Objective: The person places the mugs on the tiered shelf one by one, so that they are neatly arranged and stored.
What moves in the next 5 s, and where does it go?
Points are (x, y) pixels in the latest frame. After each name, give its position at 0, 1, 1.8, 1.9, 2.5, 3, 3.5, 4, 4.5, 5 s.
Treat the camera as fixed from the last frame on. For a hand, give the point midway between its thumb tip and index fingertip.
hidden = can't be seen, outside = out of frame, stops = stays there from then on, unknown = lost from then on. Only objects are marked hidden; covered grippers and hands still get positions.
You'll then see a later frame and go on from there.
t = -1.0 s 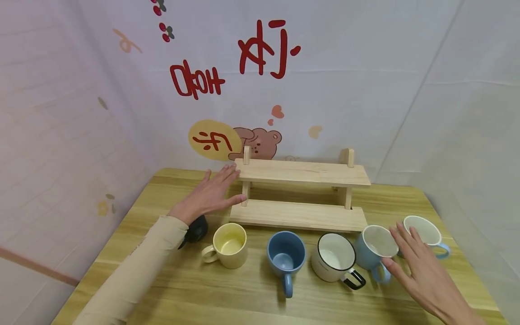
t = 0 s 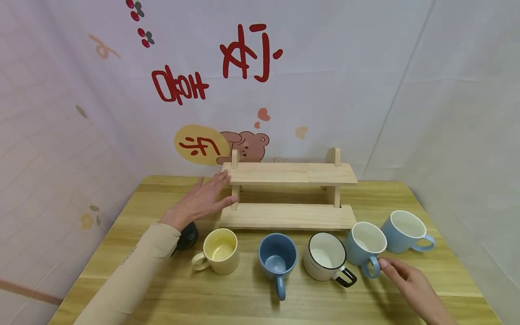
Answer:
light blue mug with white interior: (365, 245) (378, 220) (362, 173) (361, 170) (347, 158) (335, 155) (330, 158) stops
right hand: (382, 263) (395, 248) (377, 195) (374, 191) (355, 171) (340, 167) (332, 167) (331, 169) (332, 172) (346, 195)

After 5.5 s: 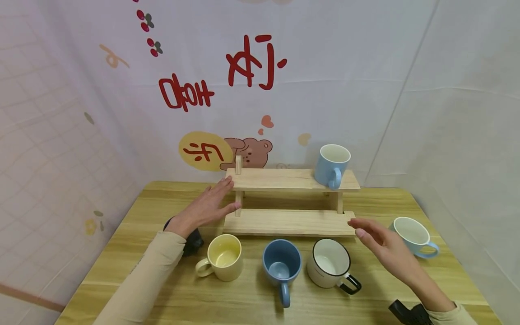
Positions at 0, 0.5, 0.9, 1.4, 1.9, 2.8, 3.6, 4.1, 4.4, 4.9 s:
white mug with black rim and handle: (329, 264) (329, 264) (329, 264) (330, 263) (329, 263) (332, 236) (316, 198) (307, 176) (304, 170) (300, 165)
right hand: (354, 229) (360, 255) (358, 276) (352, 288) (354, 287) (358, 261) (332, 221) (314, 195) (306, 185) (297, 177)

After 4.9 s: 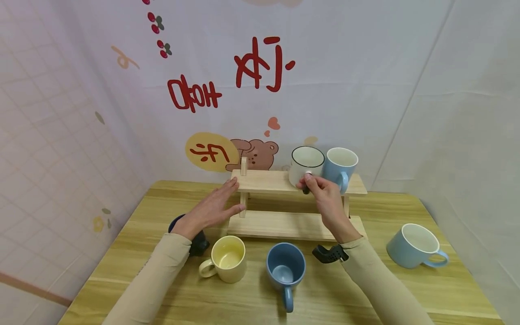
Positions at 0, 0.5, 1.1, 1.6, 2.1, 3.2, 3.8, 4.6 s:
right hand: (303, 179) (300, 176) (300, 177) (303, 180) (313, 193) (316, 264) (317, 299) (298, 312)

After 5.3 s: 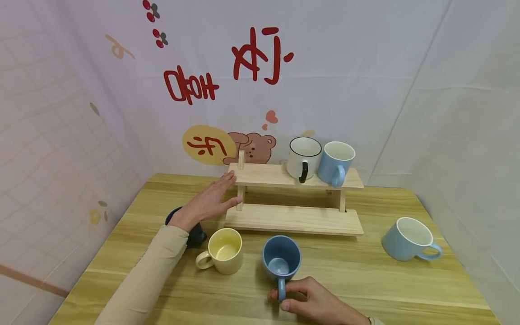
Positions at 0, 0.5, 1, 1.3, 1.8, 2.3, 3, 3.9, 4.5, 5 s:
steel blue mug: (281, 259) (279, 253) (276, 245) (274, 232) (272, 207) (266, 186) (263, 167) (267, 155) stops
right hand: (276, 305) (281, 297) (283, 278) (278, 269) (271, 244) (261, 220) (255, 195) (258, 176) (261, 178) (283, 210)

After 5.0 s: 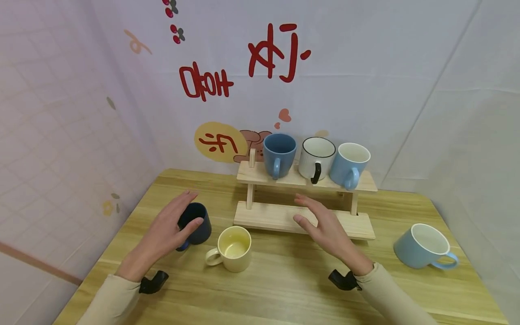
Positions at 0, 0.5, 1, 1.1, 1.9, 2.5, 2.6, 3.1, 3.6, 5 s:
pale yellow mug: (234, 248) (234, 248) (234, 248) (234, 248) (237, 248) (248, 249) (249, 245) (256, 226) (262, 211) (265, 203)
left hand: (198, 209) (190, 232) (208, 249) (211, 250) (219, 265) (229, 270) (231, 268) (245, 248) (256, 231) (262, 223)
right hand: (295, 209) (331, 230) (348, 236) stops

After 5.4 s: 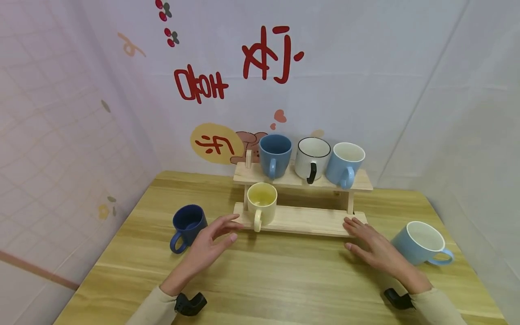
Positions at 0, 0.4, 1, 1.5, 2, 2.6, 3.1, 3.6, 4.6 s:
dark navy mug: (190, 225) (190, 225) (190, 225) (190, 225) (191, 226) (193, 225) (194, 223) (195, 218) (228, 219)
left hand: (237, 227) (208, 235) (171, 228) (162, 233) (178, 245) (179, 243) (181, 241) (184, 239) (214, 247)

